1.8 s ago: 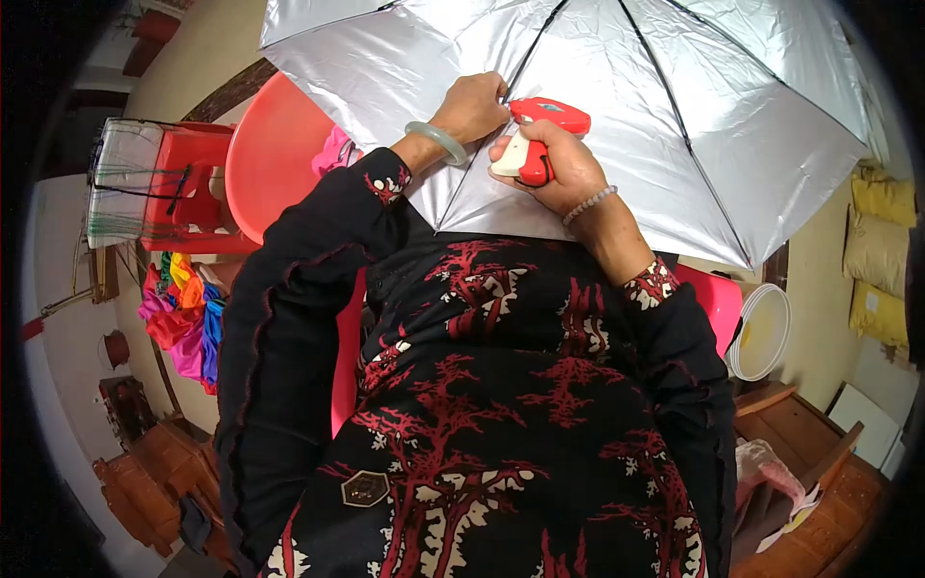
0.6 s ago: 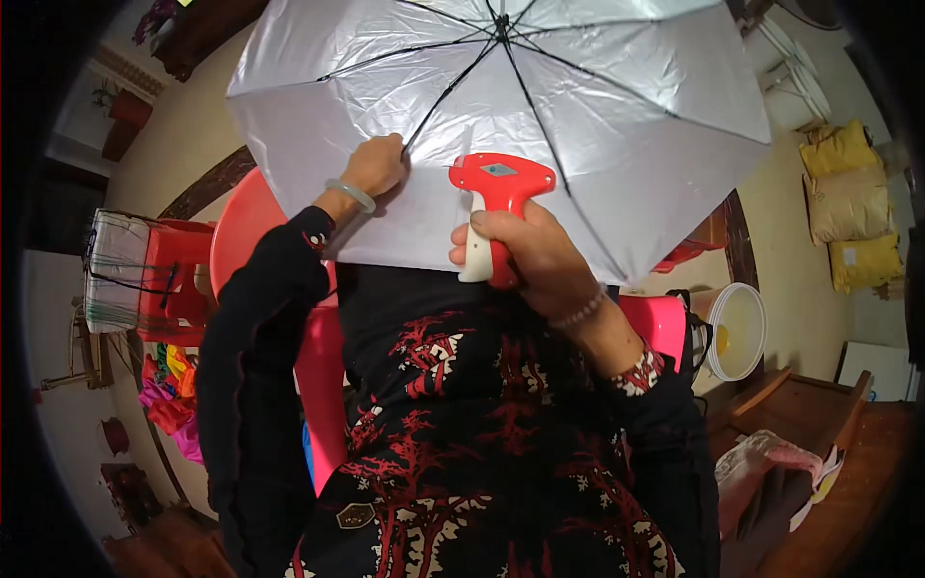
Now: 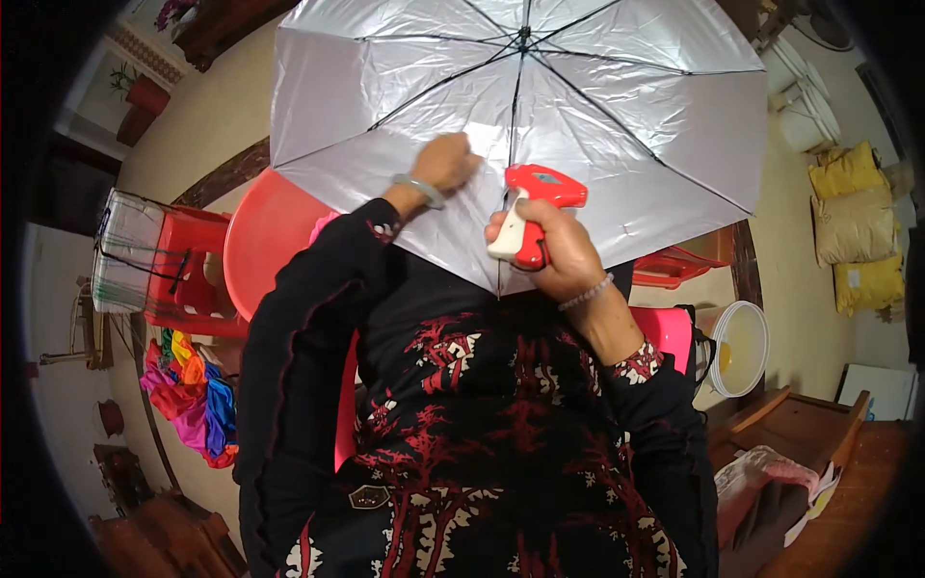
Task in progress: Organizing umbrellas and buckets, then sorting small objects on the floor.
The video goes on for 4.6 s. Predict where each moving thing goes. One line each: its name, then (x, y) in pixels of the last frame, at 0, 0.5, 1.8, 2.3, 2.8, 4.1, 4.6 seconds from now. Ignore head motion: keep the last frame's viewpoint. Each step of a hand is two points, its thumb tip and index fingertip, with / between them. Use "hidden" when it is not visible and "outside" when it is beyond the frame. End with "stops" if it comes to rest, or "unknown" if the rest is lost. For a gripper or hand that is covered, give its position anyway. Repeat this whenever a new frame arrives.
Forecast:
open silver umbrella: (520, 107) (532, 120) (542, 155) (542, 157) (540, 158) (534, 140) (509, 135)
red and white tagging gun: (536, 207) (542, 208) (509, 219) (509, 221) (508, 223) (547, 213) (555, 203)
left hand: (470, 158)/(460, 154) (475, 181)/(465, 179) (475, 204)/(472, 209) (475, 203)/(472, 207) (476, 202)/(473, 199) (453, 175)/(442, 171) (429, 140)/(418, 138)
right hand: (523, 207)/(508, 205) (526, 213)/(520, 207) (493, 216)/(486, 213) (496, 217)/(487, 212) (496, 218)/(487, 212) (535, 211)/(517, 214) (542, 201)/(529, 203)

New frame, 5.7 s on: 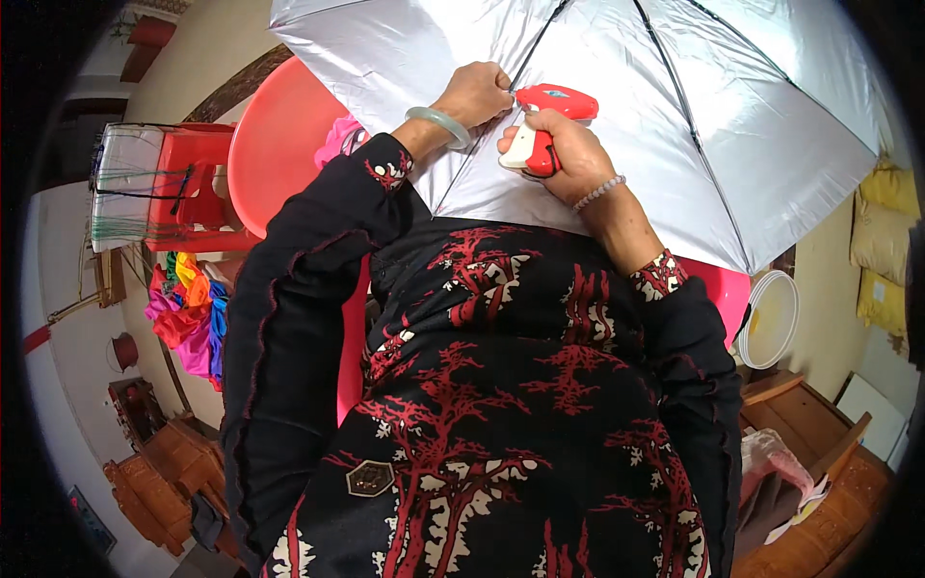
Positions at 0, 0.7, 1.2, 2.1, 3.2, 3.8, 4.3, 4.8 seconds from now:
open silver umbrella: (593, 66) (598, 53) (595, 54) (599, 54) (604, 48) (607, 64) stops
red and white tagging gun: (548, 123) (549, 125) (554, 123) (578, 121) (613, 114) (568, 126) stops
left hand: (509, 99)/(501, 93) (506, 96)/(504, 92) (506, 92)/(508, 97) (513, 102)/(506, 97) (537, 90)/(521, 87) (526, 103)/(523, 109) (525, 106)/(523, 111) (529, 103)/(527, 102)
right hand: (532, 114)/(521, 113) (535, 118)/(523, 116) (540, 118)/(530, 115) (565, 124)/(553, 123) (593, 118)/(583, 109) (553, 122)/(544, 118) stops

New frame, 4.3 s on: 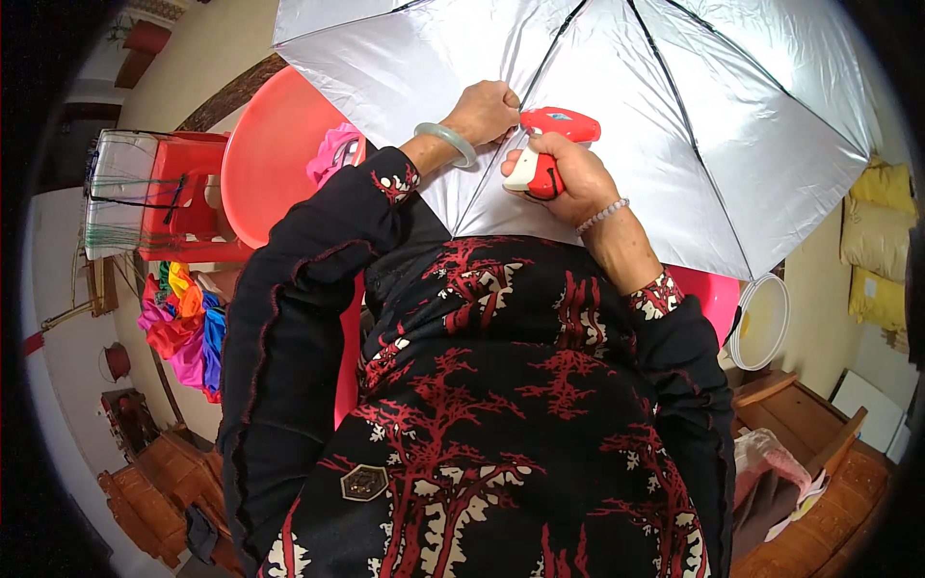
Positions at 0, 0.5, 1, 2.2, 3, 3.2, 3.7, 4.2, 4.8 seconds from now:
open silver umbrella: (593, 78) (595, 74) (593, 75) (580, 62) (588, 74) (590, 76) (589, 75) (586, 71) (588, 67)
red and white tagging gun: (551, 144) (555, 141) (557, 139) (611, 128) (568, 141) stops
left hand: (514, 118)/(512, 122) (518, 115)/(516, 114) (513, 115)/(514, 116) (524, 98)/(501, 91) (523, 123)/(513, 121) (523, 123)/(513, 120) (522, 118)/(512, 118) (522, 119)/(510, 117) (525, 117)/(509, 110)
right hand: (537, 137)/(526, 135) (542, 135)/(530, 129) (541, 134)/(528, 132) (589, 130)/(581, 126) (551, 138)/(542, 137) stops

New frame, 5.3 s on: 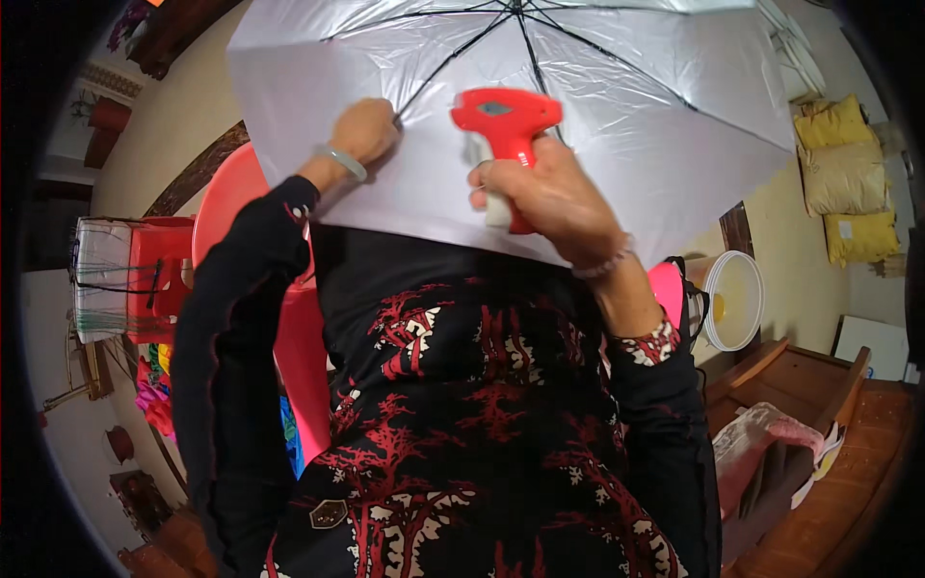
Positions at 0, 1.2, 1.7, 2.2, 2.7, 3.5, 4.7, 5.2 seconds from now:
open silver umbrella: (516, 79) (504, 107) (504, 110) (508, 112) (509, 113) (509, 97) (511, 106) (509, 111)
red and white tagging gun: (506, 140) (483, 175) (473, 180) (476, 180) (473, 180) (503, 173) (493, 175) (486, 177)
left hand: (390, 127)/(380, 125) (438, 157)/(430, 155) (436, 171)/(425, 168) (436, 169)/(425, 168) (435, 169)/(427, 169) (417, 139)/(405, 140) (449, 159)/(440, 157) (450, 163)/(443, 158)
right hand: (492, 170)/(483, 155) (466, 180)/(458, 178) (457, 180)/(451, 179) (461, 178)/(453, 179) (457, 179)/(449, 181) (488, 184)/(475, 184) (479, 173)/(472, 175) (469, 176)/(462, 176)

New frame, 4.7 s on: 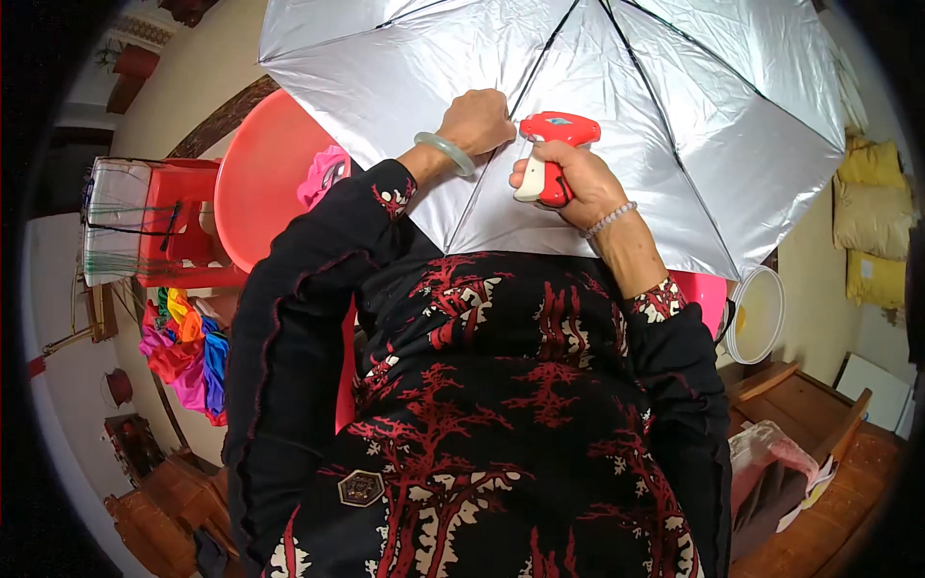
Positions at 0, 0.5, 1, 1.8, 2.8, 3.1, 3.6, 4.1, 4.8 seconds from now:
open silver umbrella: (575, 84) (572, 88) (572, 89) (571, 77) (536, 65) (539, 65) (543, 73) (543, 76) (543, 56)
red and white tagging gun: (552, 149) (544, 150) (543, 151) (557, 133) (585, 125) (546, 125) (520, 137) stops
left hand: (505, 126)/(495, 123) (506, 131)/(498, 125) (505, 132)/(497, 119) (502, 119)/(492, 115) (480, 101)/(464, 101) (475, 112)/(464, 110) (477, 111)/(476, 124) stops
right hand: (539, 145)/(529, 146) (528, 146)/(518, 145) (528, 146)/(517, 144) (545, 128)/(527, 127) (566, 130)/(556, 124) (530, 127)/(520, 124) (506, 134)/(500, 133) (505, 135)/(495, 130) (503, 135)/(492, 137)

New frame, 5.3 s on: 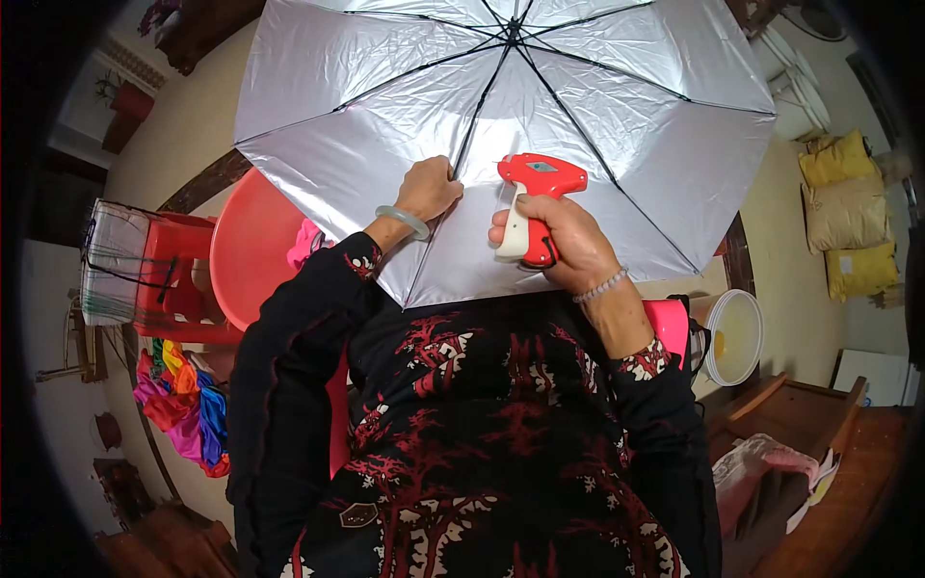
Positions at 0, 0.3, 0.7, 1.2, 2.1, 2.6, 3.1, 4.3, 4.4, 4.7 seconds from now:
open silver umbrella: (509, 110) (512, 104) (491, 99) (496, 102) (497, 134) (497, 139) (498, 143) (493, 134) (495, 131) (501, 117)
red and white tagging gun: (535, 198) (544, 194) (576, 171) (554, 188) (491, 207) (483, 209) (481, 211) (495, 210) (502, 211) (545, 202)
left hand: (456, 186)/(445, 183) (436, 167)/(427, 165) (394, 129)/(378, 128) (456, 173)/(440, 172) (446, 206)/(433, 203) (446, 202)/(437, 205) (448, 202)/(440, 214) (451, 195)/(441, 192) (452, 197)/(441, 197) (428, 170)/(418, 178)
right hand: (523, 198)/(509, 198) (534, 200)/(517, 198) (557, 182)/(546, 176) (542, 195)/(533, 192) (478, 206)/(468, 206) (471, 205)/(463, 206) (467, 206)/(460, 208) (481, 203)/(470, 205) (487, 206)/(475, 207) (532, 203)/(517, 205)

